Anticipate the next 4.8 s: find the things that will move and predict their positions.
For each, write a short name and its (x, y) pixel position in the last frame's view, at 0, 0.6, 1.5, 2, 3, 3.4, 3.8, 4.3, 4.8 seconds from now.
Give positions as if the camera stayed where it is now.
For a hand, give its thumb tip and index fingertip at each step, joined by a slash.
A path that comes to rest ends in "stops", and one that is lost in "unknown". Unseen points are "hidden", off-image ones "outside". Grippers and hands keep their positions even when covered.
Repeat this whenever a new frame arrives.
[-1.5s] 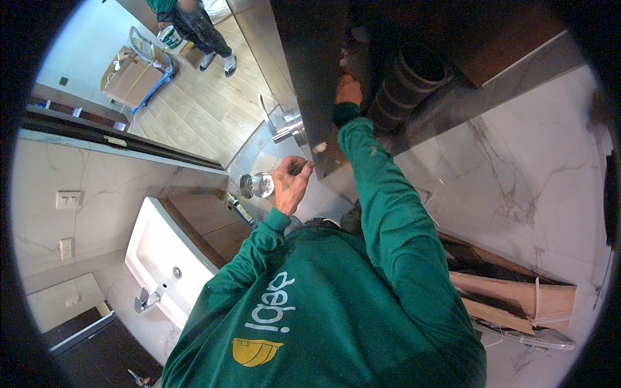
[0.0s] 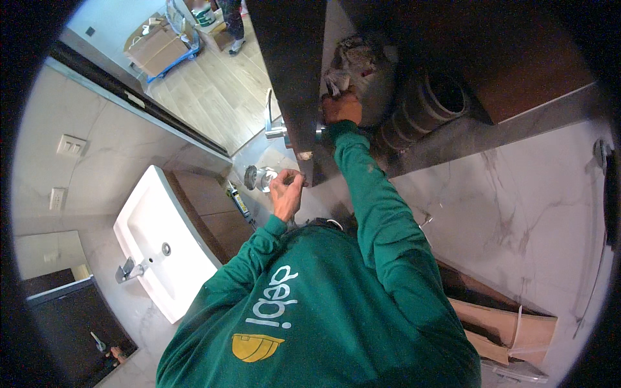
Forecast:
dark brown door with chrome lever handle: (289, 68) (321, 53) (369, 37) (381, 55) (377, 55) (379, 56) (375, 53) (370, 55) (371, 56)
stained white rag: (337, 82) hidden hidden (361, 189) (338, 174) (341, 174) (339, 187) (344, 172) (340, 182)
small dark piece of sandpaper: (289, 180) (289, 169) (282, 164) (321, 134) (324, 135) stops
left hand: (299, 176)/(299, 175) (304, 162)/(300, 167) (293, 163)/(291, 140) (332, 130)/(332, 119) (334, 133)/(335, 117) (333, 135)/(337, 116) (332, 135)/(337, 116) (332, 142)/(336, 117) (331, 144)/(337, 116)
right hand: (326, 96)/(347, 88) (347, 93)/(350, 93) (373, 91)/(392, 78) (376, 165)/(371, 163) (364, 150)/(366, 149) (368, 148)/(365, 147) (355, 159)/(361, 159) (369, 149)/(368, 147) (359, 158)/(360, 159)

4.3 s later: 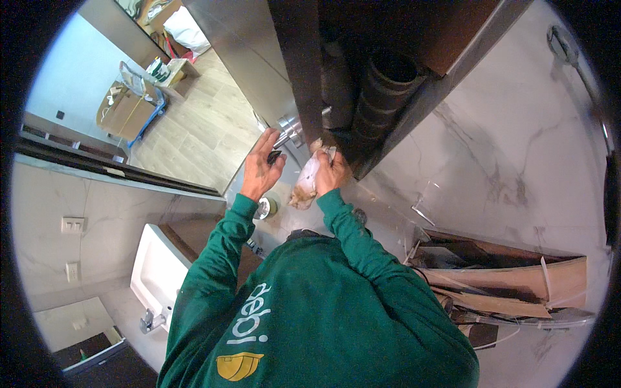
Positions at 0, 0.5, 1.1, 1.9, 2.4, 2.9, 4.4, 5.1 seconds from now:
stained white rag: (307, 180) (311, 191) (304, 184) (303, 184) (312, 196) (342, 245) (302, 200) (307, 194)
right hand: (322, 151)/(322, 148) (321, 162)/(324, 162) (318, 155)/(317, 156) (318, 152)/(319, 152) (321, 159)/(324, 162) (342, 243)/(351, 218) (302, 173)/(312, 159) (315, 162)/(317, 161)

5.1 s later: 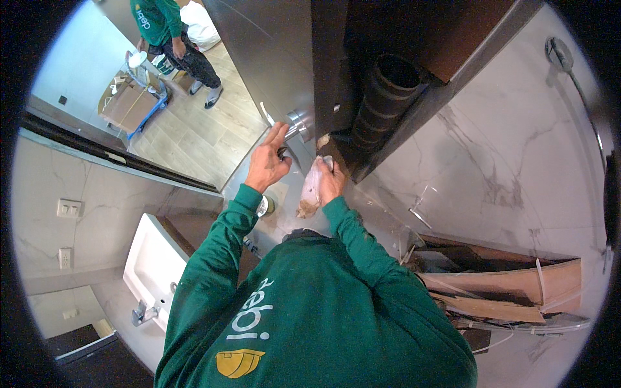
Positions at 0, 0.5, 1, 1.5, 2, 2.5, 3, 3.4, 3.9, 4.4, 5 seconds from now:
dark brown door with chrome lever handle: (307, 60) (311, 60) (306, 60) (305, 62) (308, 54) (319, 46) (311, 46) (305, 50) (303, 51) (301, 51) (297, 26)
stained white rag: (310, 189) (340, 197) (357, 116) (362, 107) (366, 107) (369, 106) (365, 108) (364, 109) (363, 109) (361, 109) hidden
small dark piece of sandpaper: (282, 153) (274, 161) (312, 176) (313, 170) (314, 170) (311, 183) (318, 186) stops
left hand: (285, 159)/(286, 125) (280, 160)/(275, 137) (315, 163)/(313, 163) (313, 160)/(313, 159) (312, 159)/(310, 158) (308, 173)/(307, 165) (310, 162)/(310, 160) (307, 162)/(308, 161) (307, 162)/(309, 163) (306, 162)/(308, 163) (308, 167)/(310, 160)
right hand: (321, 158)/(322, 158) (347, 168)/(349, 169) (341, 79)/(349, 74) (323, 93)/(329, 90) (327, 92)/(330, 92) (327, 93)/(329, 92) (328, 97)/(331, 92) (327, 98)/(330, 95) (324, 94)/(328, 97) (325, 95)/(328, 93) (323, 99)/(327, 97)

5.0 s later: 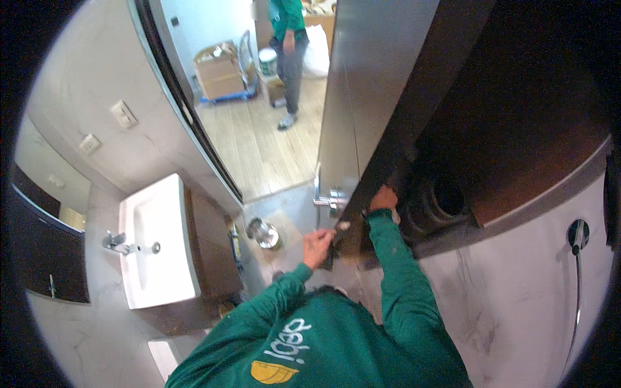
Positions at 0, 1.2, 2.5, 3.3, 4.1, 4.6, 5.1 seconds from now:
dark brown door with chrome lever handle: (388, 116) (360, 147) stops
small dark piece of sandpaper: (328, 255) (318, 263) (327, 257) (327, 257) (327, 247) (330, 240) (327, 237)
left hand: (328, 238)/(332, 233) (323, 247)/(321, 244) (329, 235)/(329, 236) (329, 238)/(327, 238) (335, 235)/(331, 234) (334, 232)/(329, 229) (334, 230)/(330, 228)
right hand: (373, 190)/(377, 190) (373, 185)/(376, 186) (372, 187)/(377, 169) (374, 187)/(376, 177) (373, 188)/(375, 180) (373, 188)/(376, 190) (373, 187)/(375, 174)

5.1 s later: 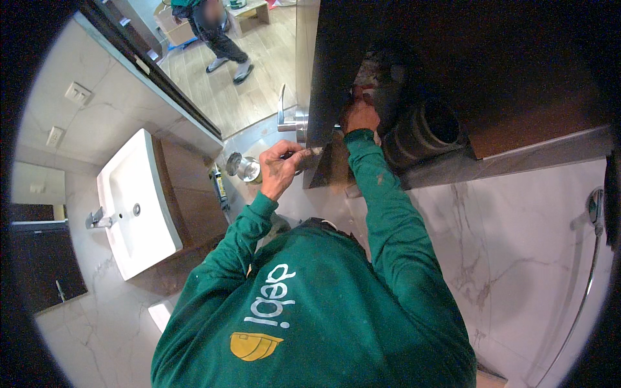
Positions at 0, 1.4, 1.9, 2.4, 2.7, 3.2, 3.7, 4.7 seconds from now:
dark brown door with chrome lever handle: (326, 60) (336, 60) (347, 70) (349, 70) (347, 69) (344, 69) (340, 68) (338, 64)
stained white rag: (376, 138) (349, 182) (302, 189) (298, 184) (296, 186) (293, 180) (295, 186) (294, 185)
small dark piece of sandpaper: (299, 163) (255, 149) (262, 147) stops
left hand: (306, 154)/(302, 152) (263, 132)/(265, 115) (291, 126)/(292, 118) stops
right hand: (350, 104)/(353, 90) (357, 152)/(364, 149) (313, 162)/(314, 164) (314, 159)/(317, 163) (312, 162)/(313, 162) (310, 159)/(313, 159) (308, 163)/(314, 164) (310, 158)/(316, 158)

